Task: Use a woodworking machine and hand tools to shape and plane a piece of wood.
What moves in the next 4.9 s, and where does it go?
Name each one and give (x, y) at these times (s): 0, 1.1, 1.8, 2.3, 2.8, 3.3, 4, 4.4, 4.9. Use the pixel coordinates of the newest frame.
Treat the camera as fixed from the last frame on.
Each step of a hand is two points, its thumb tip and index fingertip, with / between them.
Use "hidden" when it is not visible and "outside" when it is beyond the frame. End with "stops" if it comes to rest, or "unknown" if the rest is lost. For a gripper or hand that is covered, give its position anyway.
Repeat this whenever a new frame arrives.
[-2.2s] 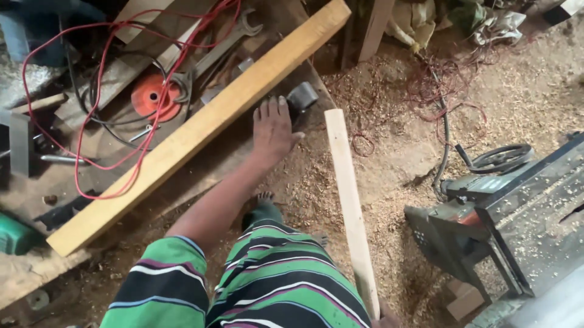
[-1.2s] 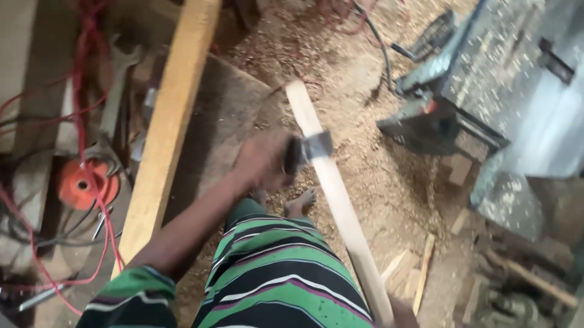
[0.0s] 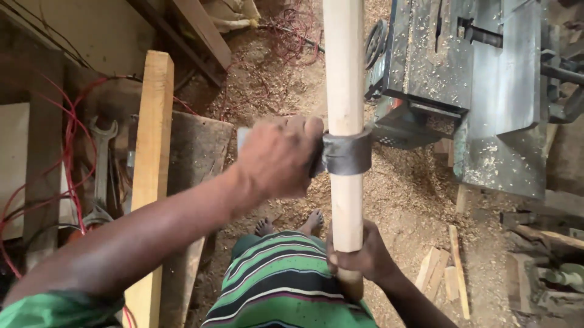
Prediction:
pale wooden axe handle: (345, 114) (362, 108) (342, 93) (290, 56) (247, 68) (247, 98) (159, 211) (108, 283) outside
steel axe head: (318, 153) (322, 152) (309, 134) (286, 100) (269, 113) (261, 135) (202, 234) outside (89, 323)
left hand: (308, 161)/(310, 138) (314, 159)/(323, 131) (290, 141)/(292, 123) (283, 125)/(273, 88) (276, 113)/(275, 108) (254, 129)/(275, 131) (184, 223)/(208, 209) outside (116, 293)/(100, 323)
right hand: (330, 261)/(331, 243) (332, 263)/(320, 230) (336, 243)/(323, 221) (368, 175)/(379, 140) unknown

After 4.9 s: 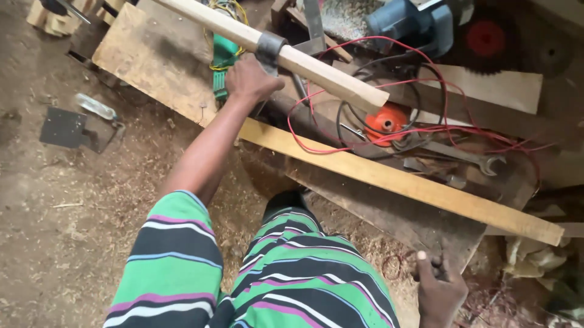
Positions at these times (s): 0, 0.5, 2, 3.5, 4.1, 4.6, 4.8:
pale wooden axe handle: (251, 38) (247, 46) (310, 146) hidden hidden hidden hidden
steel axe head: (265, 62) (254, 75) (304, 185) hidden hidden hidden hidden
long yellow timber piece: (388, 179) (388, 179) (388, 179) outside outside outside outside
left hand: (279, 81)/(253, 62) (266, 89)/(246, 67) outside/(428, 327) outside outside outside outside
right hand: (422, 256)/(444, 240) (391, 243)/(401, 227) outside outside outside outside outside

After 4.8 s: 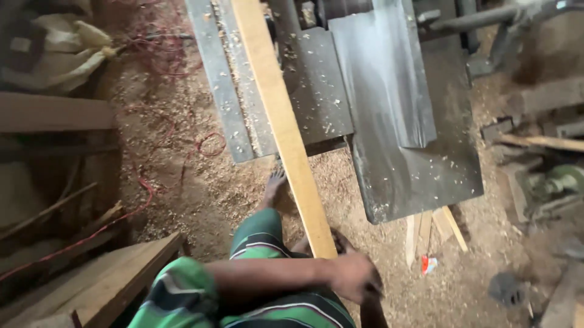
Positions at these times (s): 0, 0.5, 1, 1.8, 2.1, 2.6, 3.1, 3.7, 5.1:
long yellow timber piece: (278, 105) (334, 125) (341, 139) (368, 156) (370, 150) (359, 57) outside (349, 98) outside
left hand: (375, 297)/(370, 291) outside outside (398, 227)/(383, 209) (403, 239)/(378, 244) (390, 162)/(364, 179) (298, 180)/(287, 186) (374, 167)/(343, 167) (279, 188)/(272, 196)
right hand: (288, 231)/(286, 196) (370, 233)/(340, 209) (386, 237)/(364, 215) (390, 310)/(411, 295) (379, 286)/(393, 273) (363, 206)/(390, 186) (335, 79)/(362, 35) (375, 252)/(396, 235) (350, 65)/(368, 21)

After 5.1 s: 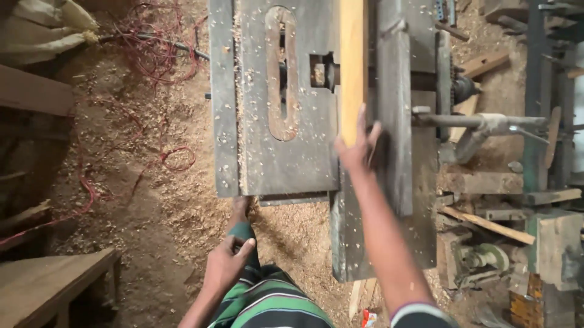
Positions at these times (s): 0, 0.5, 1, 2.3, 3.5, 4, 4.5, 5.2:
long yellow timber piece: (353, 32) (342, 97) (337, 195) (353, 38) (331, 172) (357, 123) outside (340, 177)
left hand: (252, 242)/(242, 247) (284, 233)/(273, 233) (361, 292)/(340, 296) (250, 226)/(239, 230) (352, 275)/(338, 273) (339, 231)/(321, 228) (265, 220)/(251, 208) (367, 262)/(346, 237)
right hand: (340, 137)/(365, 107) (347, 230)/(341, 207) outside (339, 165)/(362, 138) (340, 295)/(331, 295) (336, 272)/(357, 258) (332, 119)/(367, 88) (348, 307)/(350, 303)

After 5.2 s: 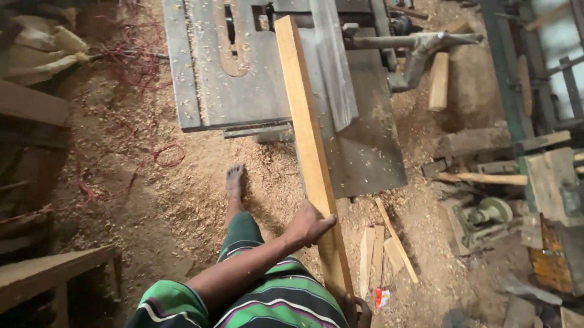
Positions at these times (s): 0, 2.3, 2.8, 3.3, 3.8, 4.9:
long yellow timber piece: (312, 159) (328, 154) (319, 132) (316, 144) (312, 109) (275, 118)
left hand: (334, 214)/(317, 202) (343, 202)/(329, 208) (343, 210)/(324, 228) (337, 221)/(303, 190) (315, 171)/(286, 153) (287, 160)/(292, 127)

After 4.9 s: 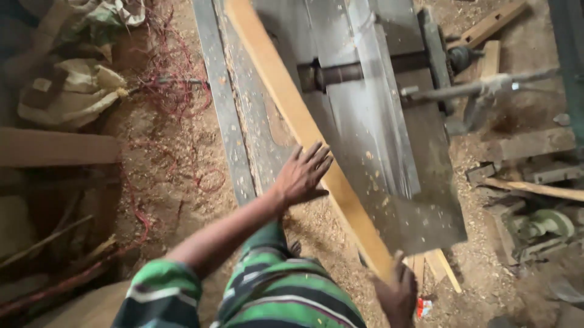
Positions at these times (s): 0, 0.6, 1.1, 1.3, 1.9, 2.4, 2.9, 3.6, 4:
long yellow timber piece: (308, 137) (299, 155) (307, 166) (308, 167) (308, 167) (311, 173) (313, 174) (324, 192) (331, 216)
left hand: (327, 194)/(331, 156) (320, 183)/(332, 156) (330, 197)/(334, 158) (333, 199)/(333, 158) (334, 198)/(330, 160) (338, 201)/(333, 164) (345, 206)/(338, 167) (296, 264)/(300, 235) (268, 263)/(267, 245)
right hand: (373, 273)/(396, 253) (363, 246)/(422, 235) (381, 211)/(450, 211) (384, 211)/(447, 207) (378, 211)/(436, 205) (383, 212)/(446, 201) (387, 210)/(416, 189) (333, 201)/(393, 188) (349, 225)/(409, 220)

